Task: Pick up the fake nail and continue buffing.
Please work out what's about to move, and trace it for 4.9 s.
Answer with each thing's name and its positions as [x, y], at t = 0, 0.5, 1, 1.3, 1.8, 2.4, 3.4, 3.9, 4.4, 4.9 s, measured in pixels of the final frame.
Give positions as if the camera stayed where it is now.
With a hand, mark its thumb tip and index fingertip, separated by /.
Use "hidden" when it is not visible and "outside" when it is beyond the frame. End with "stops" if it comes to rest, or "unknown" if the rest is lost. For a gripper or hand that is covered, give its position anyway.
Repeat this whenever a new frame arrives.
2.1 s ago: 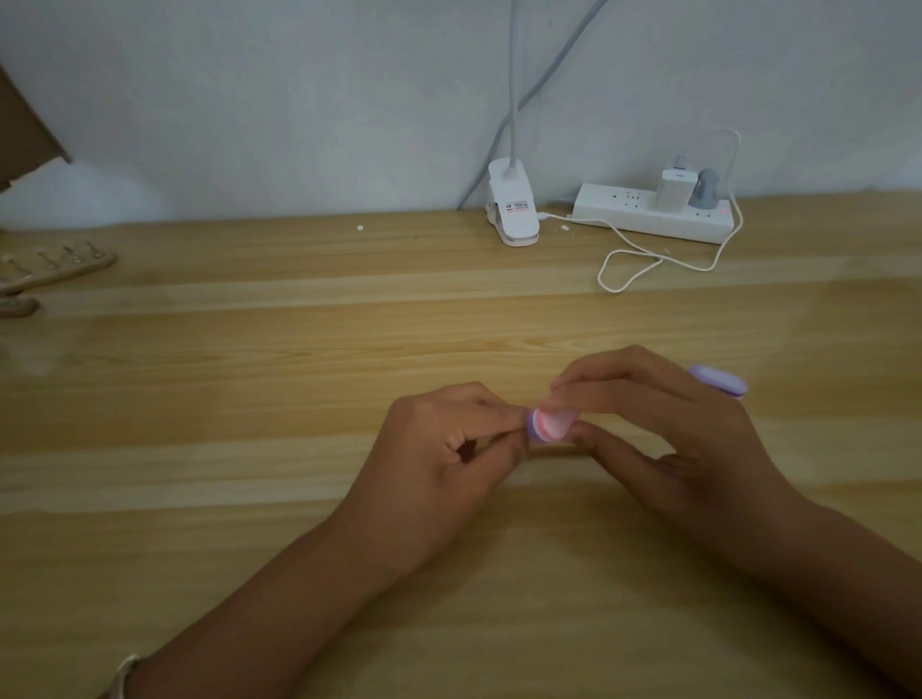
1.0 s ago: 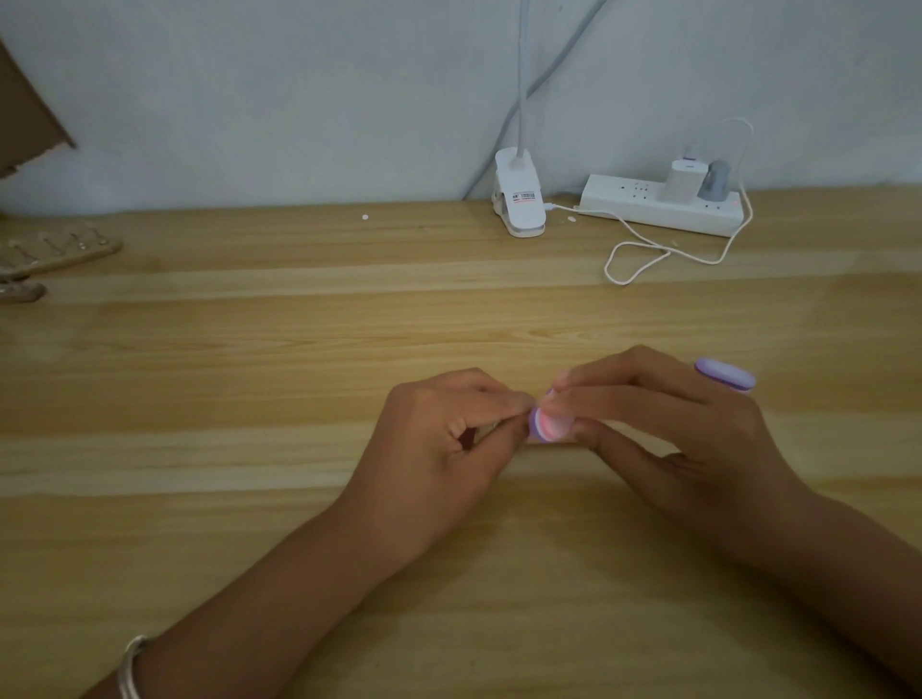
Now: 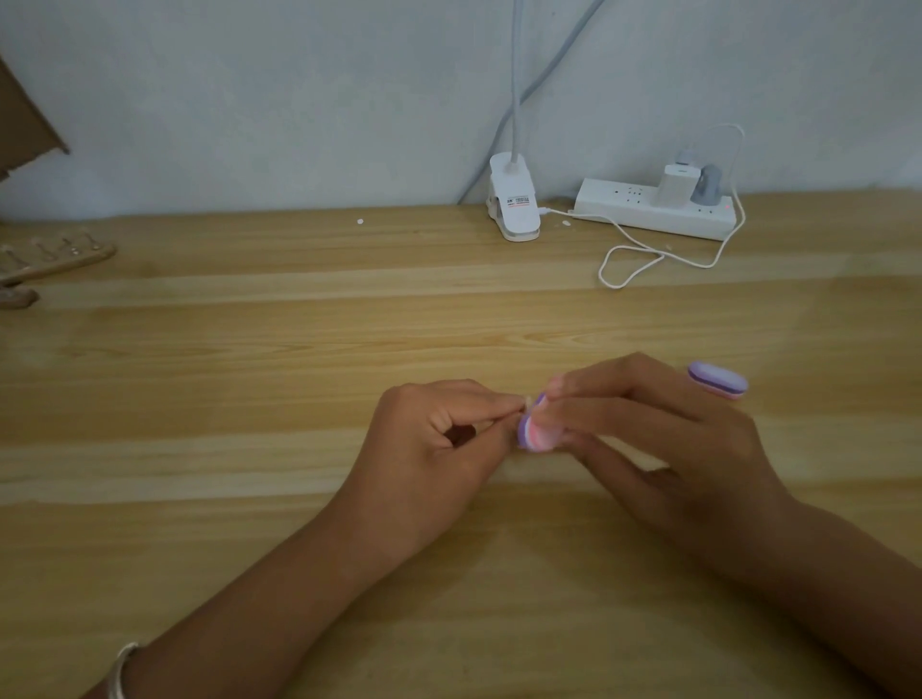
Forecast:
pink and purple nail buffer: [539, 429] [554, 419] [548, 423] [550, 418] [525, 434] [540, 424] [565, 405] [561, 410] [548, 417] [556, 406]
fake nail on metal peg: [527, 401] [534, 409] [535, 403] [532, 405] [530, 402] [527, 399] [541, 418] [536, 426] hidden hidden
left hand: [531, 419]/[548, 411] [542, 433]/[554, 437] [543, 422]/[554, 430] [538, 433]/[556, 431] [546, 425]/[563, 417] [530, 417]/[546, 408] [535, 432]/[554, 460] [532, 433]/[547, 470] [545, 428]/[549, 438] [540, 424]/[553, 422]
right hand: [566, 410]/[542, 405] [583, 403]/[561, 393] [583, 399]/[554, 402] [587, 398]/[553, 396] [570, 410]/[529, 398] [565, 406]/[538, 395] [596, 393]/[569, 389] [597, 401]/[560, 401] [588, 403]/[548, 393] [588, 399]/[555, 382]

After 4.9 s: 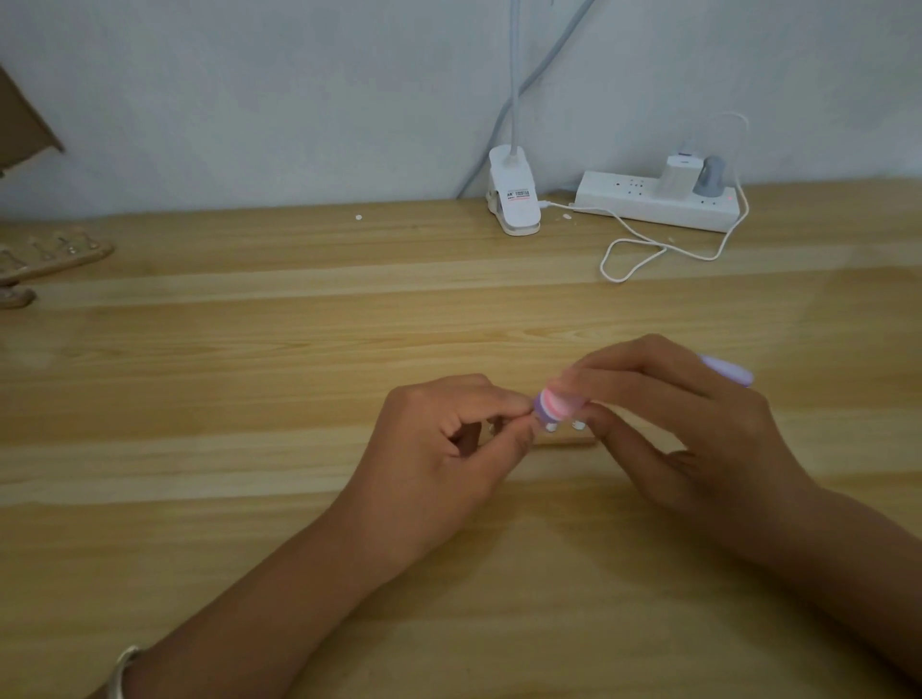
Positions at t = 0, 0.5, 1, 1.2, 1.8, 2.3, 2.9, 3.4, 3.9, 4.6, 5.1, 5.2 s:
pink and purple nail buffer: [558, 402] [547, 414] [523, 440] [546, 415] [583, 372] [545, 426] [535, 442] [534, 446] [587, 376] [571, 390] [559, 408] [577, 385]
left hand: [542, 421]/[555, 419] [544, 418]/[558, 412] [542, 419]/[554, 410] [545, 416]/[557, 411] [530, 417]/[545, 418] [540, 417]/[547, 424] [550, 425]/[555, 420] [548, 433]/[555, 429] [540, 425]/[552, 422] [546, 426]/[552, 424] [556, 435]/[563, 426] [549, 430]/[559, 429]
right hand: [590, 395]/[556, 378] [582, 400]/[547, 387] [565, 416]/[528, 413] [580, 403]/[546, 388] [616, 367]/[585, 344] [599, 390]/[545, 389] [591, 408]/[539, 397] [578, 414]/[534, 404] [636, 365]/[594, 349] [623, 376]/[576, 363] [600, 385]/[557, 376] [614, 370]/[581, 358]

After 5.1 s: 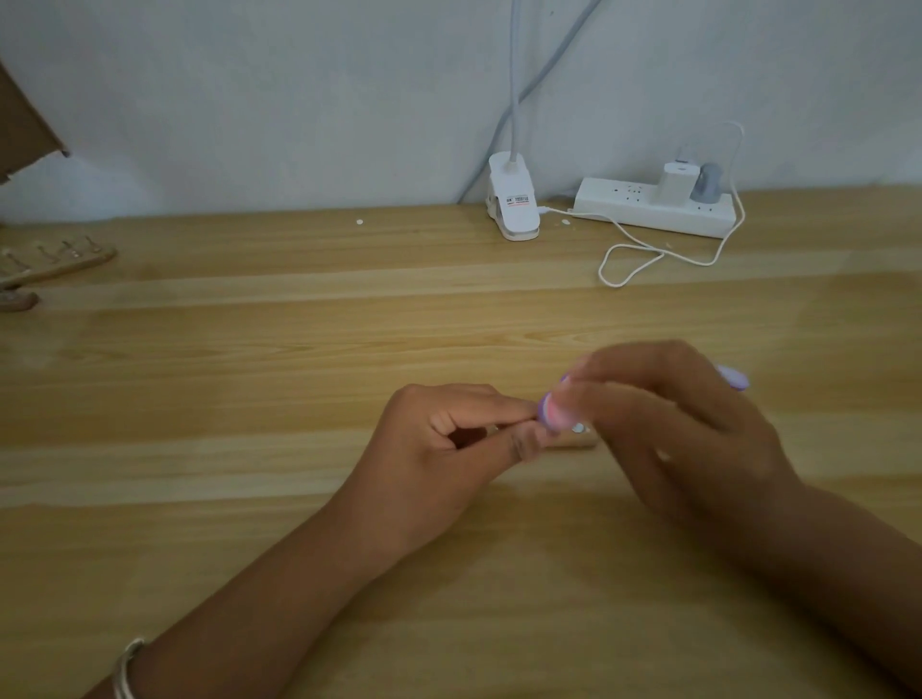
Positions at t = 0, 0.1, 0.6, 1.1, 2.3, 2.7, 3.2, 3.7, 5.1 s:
pink and purple nail buffer: [558, 411] [575, 388] [554, 421] [537, 443] [553, 417] [553, 421] [565, 411] [564, 399] [539, 418]
fake nail on metal peg: [547, 413] [547, 412] hidden hidden hidden hidden [538, 408] [533, 400] hidden
left hand: [555, 437]/[562, 428] [548, 432]/[557, 431] [550, 428]/[567, 409] [558, 434]/[568, 413] [554, 425]/[559, 414] [537, 429]/[560, 419] [539, 423]/[559, 415] [539, 415]/[557, 405] [544, 407]/[557, 432]
right hand: [598, 388]/[556, 380] [612, 374]/[579, 361] [592, 395]/[550, 392] [584, 404]/[540, 408] [588, 392]/[555, 393] [600, 382]/[554, 404] [606, 376]/[564, 394] [595, 390]/[563, 382] [576, 403]/[541, 390]

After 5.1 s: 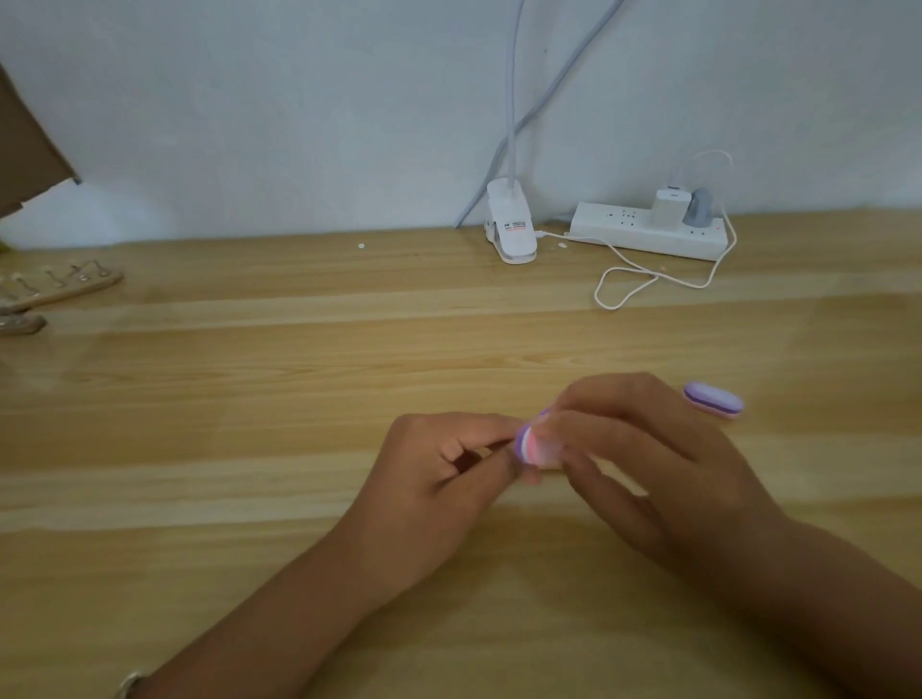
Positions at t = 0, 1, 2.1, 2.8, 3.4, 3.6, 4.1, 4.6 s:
pink and purple nail buffer: [536, 442] [541, 442] [574, 407] [574, 408] [577, 405] [558, 429] [562, 419] [555, 433]
left hand: [540, 432]/[553, 457] [539, 445]/[546, 463] [539, 452]/[554, 445] [546, 450]/[560, 437] [543, 448]/[557, 441] [544, 446]/[557, 437] [540, 450]/[553, 441] [539, 453]/[552, 458]
right hand: [572, 427]/[537, 415] [579, 423]/[546, 413] [601, 402]/[565, 390] [601, 402]/[567, 388] [605, 398]/[578, 383] [587, 421]/[555, 413] [593, 412]/[555, 397] [600, 406]/[560, 417]

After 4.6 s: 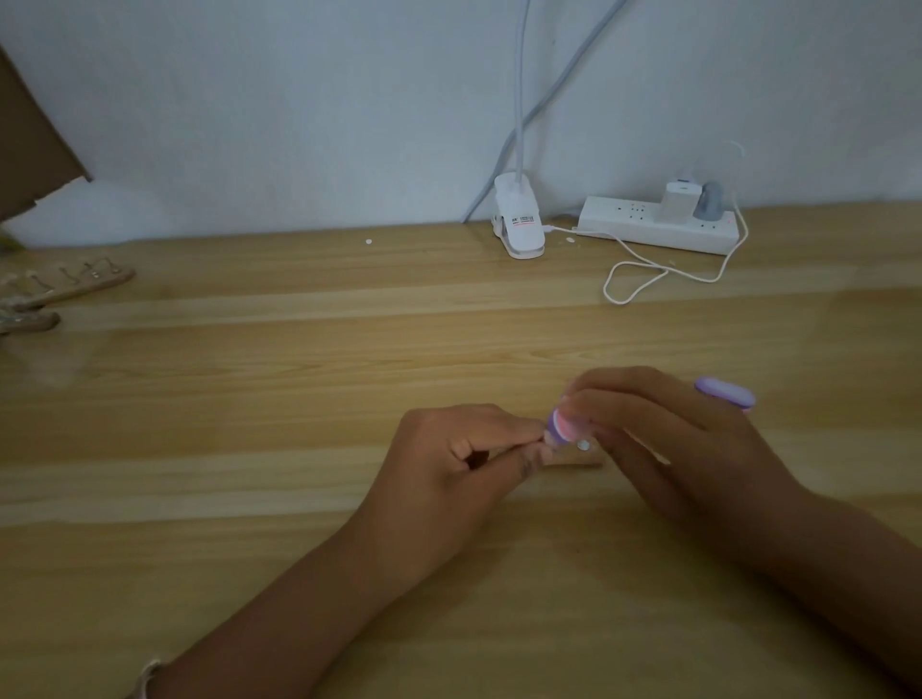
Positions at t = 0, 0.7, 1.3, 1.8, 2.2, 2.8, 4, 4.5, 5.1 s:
pink and purple nail buffer: [565, 427] [537, 459] [613, 387] [618, 389] [618, 389] [618, 389] [565, 423] [574, 409] [620, 410]
fake nail on metal peg: [549, 440] [544, 430] [540, 422] [554, 437] [584, 414] [560, 429] [562, 437] stops
left hand: [549, 447]/[562, 452] [552, 449]/[564, 448] [541, 439]/[557, 439] [549, 451]/[570, 451] [545, 447]/[545, 419] [534, 469]/[517, 412] [518, 467]/[510, 443] stops
right hand: [610, 400]/[570, 411] [576, 431]/[541, 437] [619, 402]/[610, 383] [555, 450]/[543, 427] [575, 429]/[579, 418] [561, 445]/[563, 432] [588, 435]/[559, 412] [590, 424]/[569, 395] [585, 441]/[581, 414]

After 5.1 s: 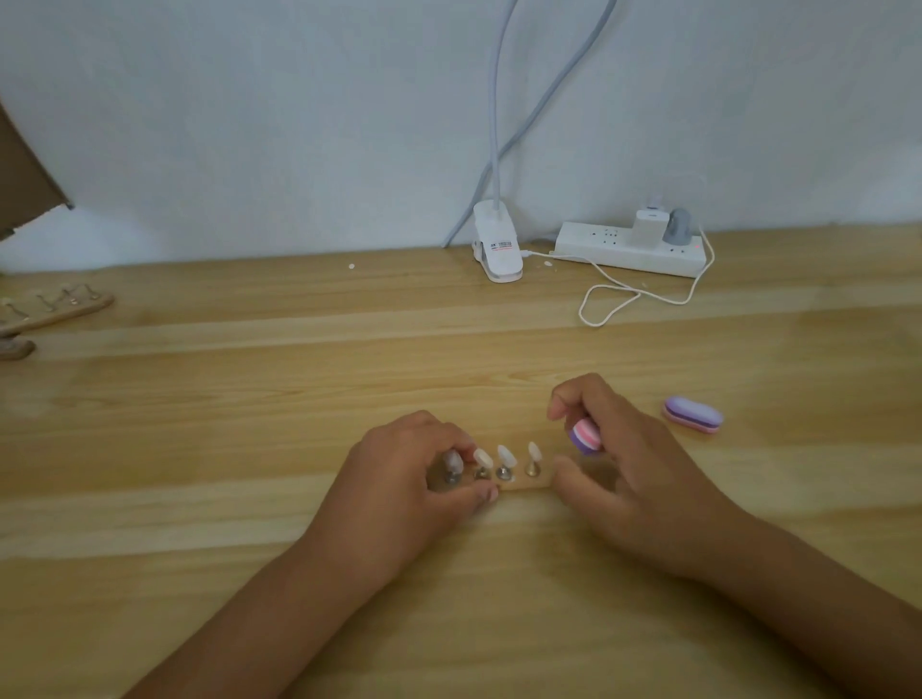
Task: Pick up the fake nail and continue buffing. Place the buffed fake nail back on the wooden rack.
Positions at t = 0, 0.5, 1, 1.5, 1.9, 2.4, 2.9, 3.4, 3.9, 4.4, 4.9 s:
pink and purple nail buffer: [586, 435] [594, 443] [613, 439] [597, 444] [570, 414] [544, 438] [597, 405] [597, 405] [597, 405] hidden hidden
fake nail on metal peg: [534, 454] [544, 448] [543, 444] [524, 456] [512, 451] [522, 464] [533, 473] [534, 463] [530, 465] hidden hidden
wooden rack with fake nails: [511, 481] [511, 481] [511, 481] [511, 481] [511, 481] [511, 481] [511, 481] [511, 481] [513, 475] [907, 294] outside
left hand: [495, 493]/[487, 466] [497, 493]/[486, 467] [534, 500]/[525, 429] [529, 469]/[551, 474] [517, 461]/[532, 483] [527, 469]/[526, 495] [534, 484]/[550, 495] [502, 490]/[492, 443] [487, 507]/[470, 471] [730, 379]/[729, 326] outside
right hand: [558, 464]/[554, 437] [537, 460]/[544, 450] [535, 467]/[541, 453] [564, 475]/[531, 393] [556, 438]/[543, 407] [543, 450]/[526, 420] [517, 494]/[511, 459] [535, 463]/[523, 451] [543, 504]/[549, 473] outside outside

